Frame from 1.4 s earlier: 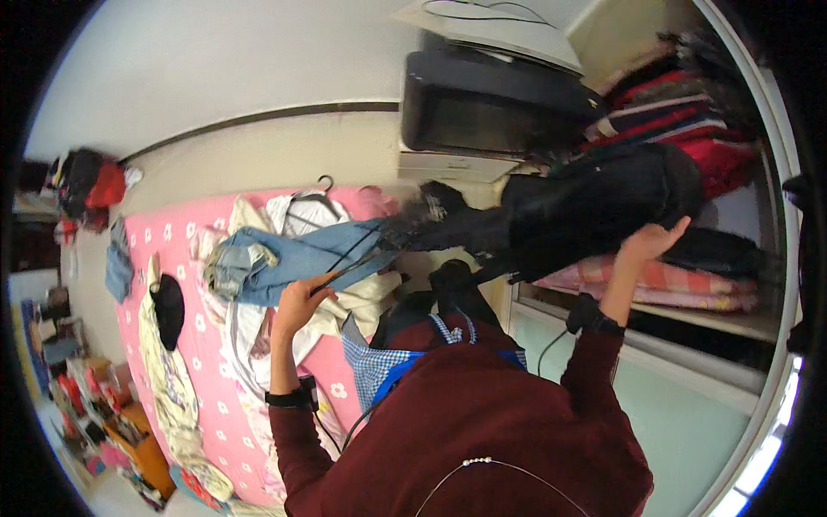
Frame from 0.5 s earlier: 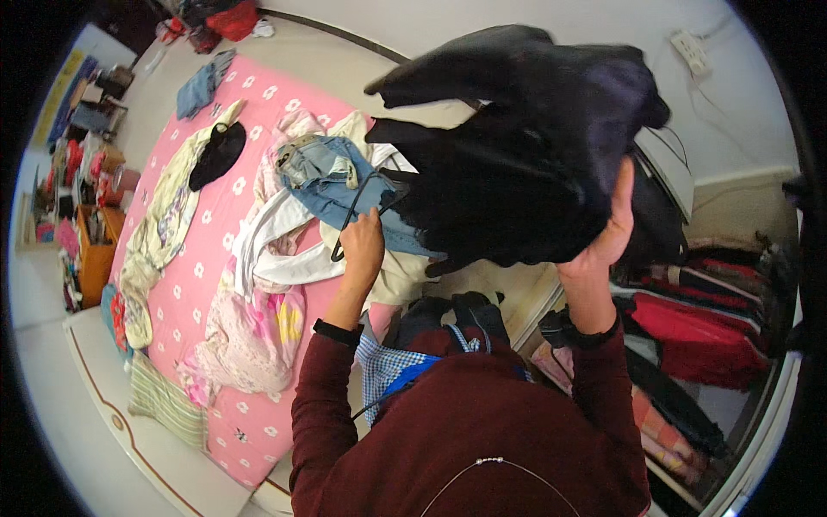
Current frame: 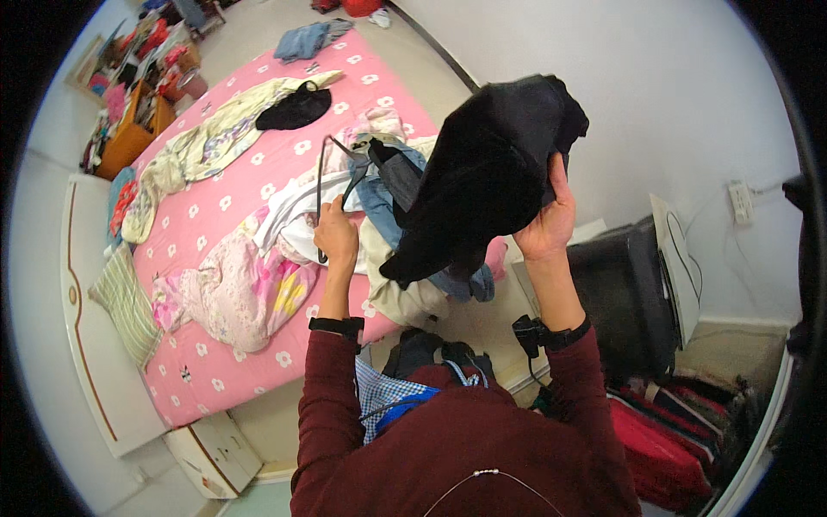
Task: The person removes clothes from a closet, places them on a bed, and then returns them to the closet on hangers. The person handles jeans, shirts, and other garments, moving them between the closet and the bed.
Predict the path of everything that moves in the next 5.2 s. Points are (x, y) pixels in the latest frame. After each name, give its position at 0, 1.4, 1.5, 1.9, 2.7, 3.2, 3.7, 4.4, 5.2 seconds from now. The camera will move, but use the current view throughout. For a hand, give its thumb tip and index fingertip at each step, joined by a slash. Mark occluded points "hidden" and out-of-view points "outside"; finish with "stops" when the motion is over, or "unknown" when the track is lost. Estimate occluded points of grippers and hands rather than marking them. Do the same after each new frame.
black trousers: (488, 174) (410, 233) (401, 226) (390, 219) stops
thin black hanger: (336, 187) (389, 201) (369, 169) (531, 145) hidden hidden hidden hidden hidden
bright red garment: (653, 452) (653, 452) (653, 452) (653, 452) (653, 452) (653, 452) (652, 452) (639, 485) (638, 495)
left hand: (341, 213)/(340, 198) (369, 232)/(365, 231) (361, 225)/(362, 222) (505, 210)/(513, 203) (656, 372)/(664, 371) (662, 391)/(659, 395) (656, 438)/(656, 441) (623, 488)/(626, 483) (610, 493)/(617, 491)
right hand: (561, 159)/(532, 135) (411, 252)/(407, 228) (424, 251)/(422, 233) (490, 260)/(485, 245) unknown

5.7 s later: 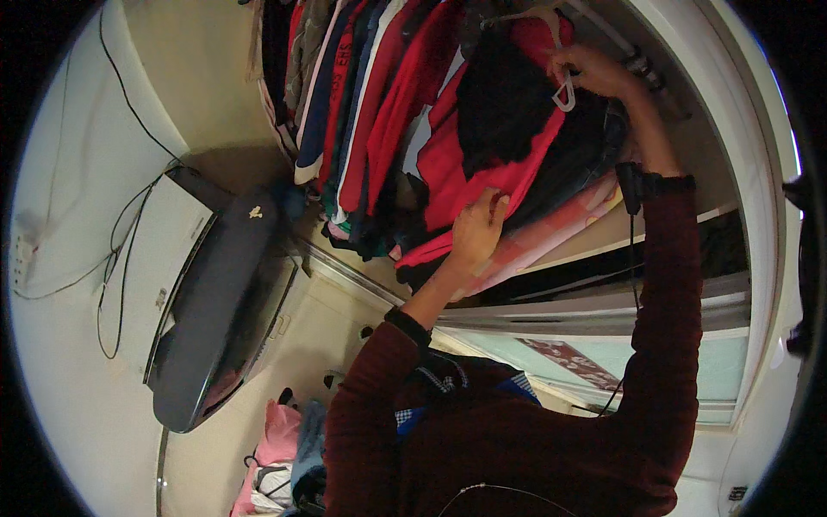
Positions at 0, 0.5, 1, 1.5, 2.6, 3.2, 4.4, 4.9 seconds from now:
bright red garment: (472, 181) (442, 175) (450, 182) (481, 152) stops
black shorts on beige hanger: (504, 101) (507, 102) (496, 101) (495, 127) hidden hidden hidden hidden
red knit sweater on hanger: (403, 103) (403, 103) (403, 103) (406, 84) (469, 107) (463, 122) (473, 161) (473, 161)
navy trousers on hanger: hidden hidden hidden hidden (392, 125) (392, 125) (433, 127) (427, 140)
left hand: (505, 200)/(499, 197) (510, 186)/(498, 167) (481, 198)/(473, 168) (505, 223)/(491, 185) (512, 226)/(505, 190) (517, 244)/(494, 204) (513, 251)/(499, 211) (507, 253)/(498, 215)
right hand: (566, 83)/(569, 76) (582, 89)/(584, 85) (568, 76)/(556, 79) (441, 23)/(412, 11) (574, 83)/(562, 73) (560, 73)/(548, 72) (550, 73)/(542, 74) (541, 74)/(538, 75)

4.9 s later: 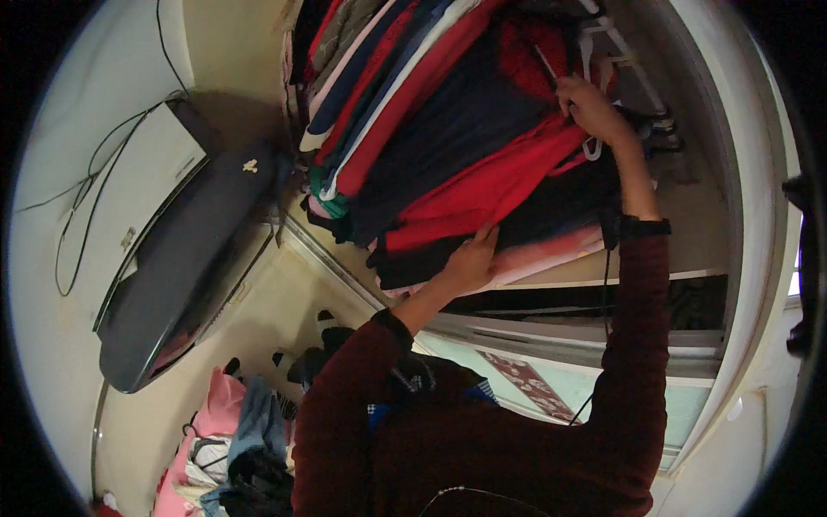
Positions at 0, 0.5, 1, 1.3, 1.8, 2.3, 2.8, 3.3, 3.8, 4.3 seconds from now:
white drawstring trousers: (394, 85) (394, 85) (394, 85) (394, 85) (394, 85) (412, 69) (456, 99) (454, 94) (458, 87) (412, 324)
thick black plastic hanger: hidden hidden hidden hidden hidden hidden (535, 20) (536, 11) (554, 9) (528, 147)
navy trousers on hanger: (446, 136) (455, 129) (376, 169) (376, 169) (376, 169) (376, 169) hidden hidden hidden hidden
dark red sweater on hanger: (407, 97) (407, 97) (446, 90) (473, 102) (497, 143) stops
left hand: (494, 266)/(494, 227) (498, 263)/(487, 220) (460, 174)/(436, 126) (476, 186)/(458, 144) (475, 208)/(472, 185) (458, 207)/(456, 186) (471, 208)/(466, 178) (473, 213)/(467, 179) (453, 220)/(455, 195) (293, 304)/(290, 278)
right hand: (574, 105)/(570, 106) (536, 64)/(523, 46) (528, 56)/(510, 39) (573, 93)/(560, 80) (567, 92)/(546, 81) (478, 11)/outside (551, 72)/(537, 68) (510, 37)/(536, 29) (543, 18)/(537, 17) (518, 196)/(521, 212)

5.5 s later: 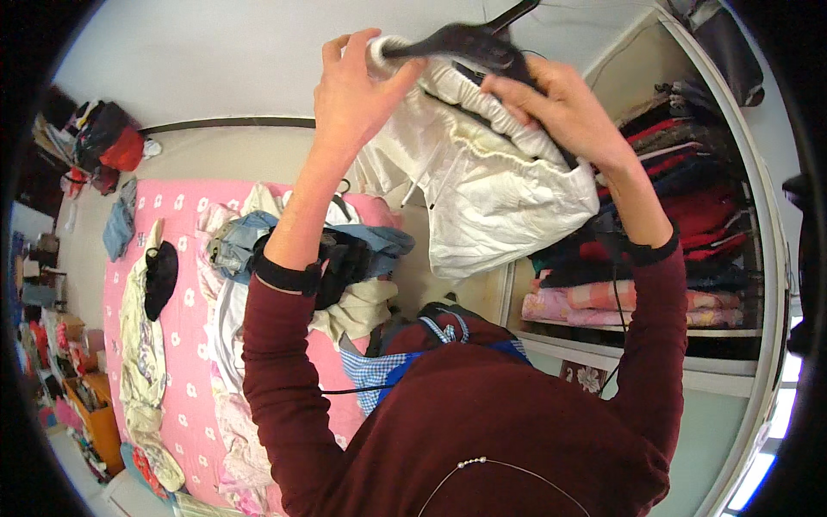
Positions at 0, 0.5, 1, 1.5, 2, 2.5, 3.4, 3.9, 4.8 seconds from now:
white drawstring trousers: (478, 174) (412, 177) (358, 199) (249, 245) (284, 281) stops
thick black plastic hanger: (476, 54) (382, 94) (463, 37) (475, 50) (469, 48) hidden hidden hidden hidden
dark blue jeans: (671, 156) (671, 156) (671, 156) (671, 156) (671, 156) (671, 156) (671, 156) (668, 184) (669, 218)
left hand: (417, 69)/(373, 36) (252, 129)/(267, 111) (229, 212)/(238, 204) (143, 263)/(143, 258) (447, 122)/(460, 134) (656, 125)/(656, 107) (637, 167)/(641, 176) (624, 176)/(627, 185) (654, 280)/(668, 257)
right hand: (494, 83)/(495, 97) (407, 109)/(420, 110) (474, 63)/(448, 86) (490, 50)/(466, 61) (491, 92)/(468, 99) (755, 168)/(743, 164) (708, 181)/(706, 175) (696, 178)/(700, 177) (720, 230)/(720, 225)

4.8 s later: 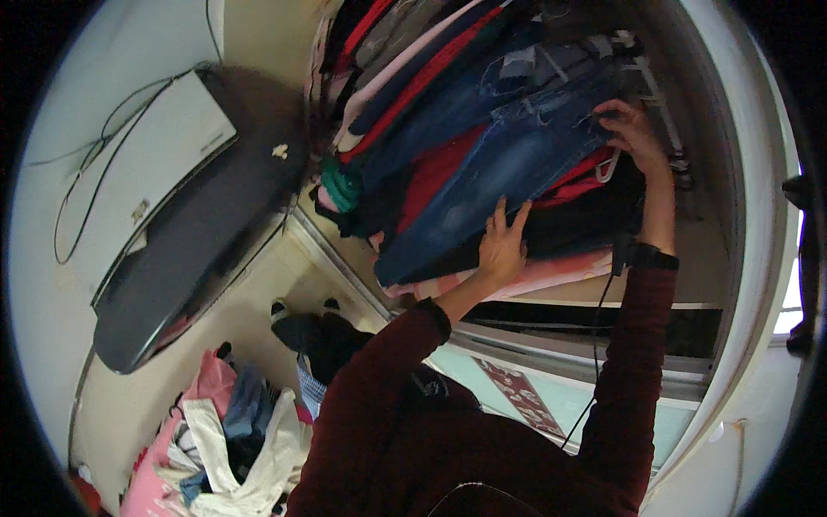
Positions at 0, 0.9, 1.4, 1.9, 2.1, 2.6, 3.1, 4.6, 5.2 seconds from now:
dark blue jeans: (504, 162) (500, 156) (517, 139) (467, 209) (439, 302) (326, 387) (250, 391) (245, 361) (227, 353)
white plastic hanger: (581, 58) (589, 62) (574, 42) (523, 98) (483, 170) (362, 356) (253, 456) (235, 459) (297, 482)
left hand: (519, 243)/(524, 200) (513, 242)/(499, 205) (489, 232)/(477, 199) (413, 248)/(401, 233) (387, 291)/(320, 263) (179, 457)/(138, 455) outside outside outside
right hand: (600, 120)/(595, 108) (599, 85)/(607, 77) (594, 60)/(599, 59) (533, 175)/(533, 150) (509, 311)/(507, 267) (441, 487)/(414, 462) outside (237, 477)/(218, 458) outside

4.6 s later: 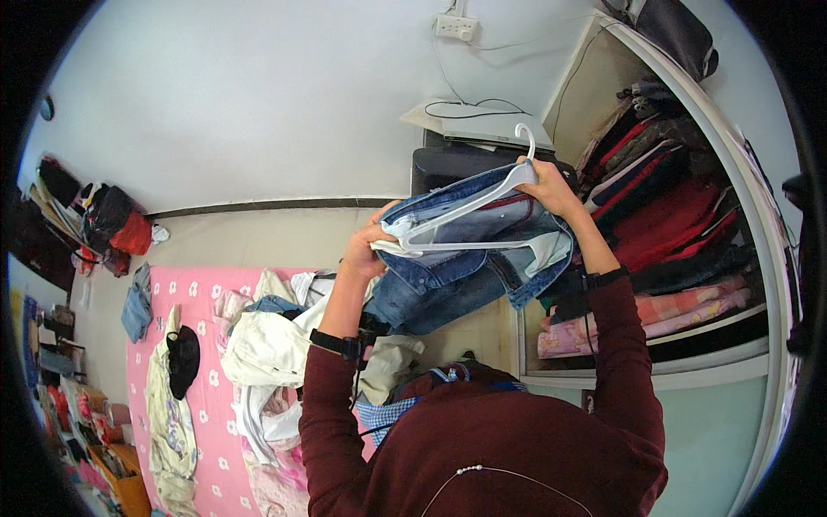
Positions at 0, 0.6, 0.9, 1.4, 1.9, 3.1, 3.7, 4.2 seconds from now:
dark blue jeans: (459, 258) (455, 245) (447, 243) (421, 251) (301, 289) (325, 316) stops
white plastic hanger: (478, 213) (558, 174) (533, 182) (490, 213) (518, 196) (504, 135) (738, 144) hidden
left hand: (391, 236)/(406, 204) (426, 254)/(421, 214) (467, 246)/(430, 187) (403, 202)/(407, 196) (204, 272)/(214, 258) (450, 161)/(460, 152) (532, 194)/(543, 193) (566, 194)/(572, 196)
right hand: (514, 181)/(519, 169) (528, 119)/(484, 140) (490, 137)/(450, 170) (449, 234)/(469, 241) (467, 199)/(469, 221) (537, 221)/(525, 232) (707, 193)/(694, 183) (674, 176)/(674, 170)

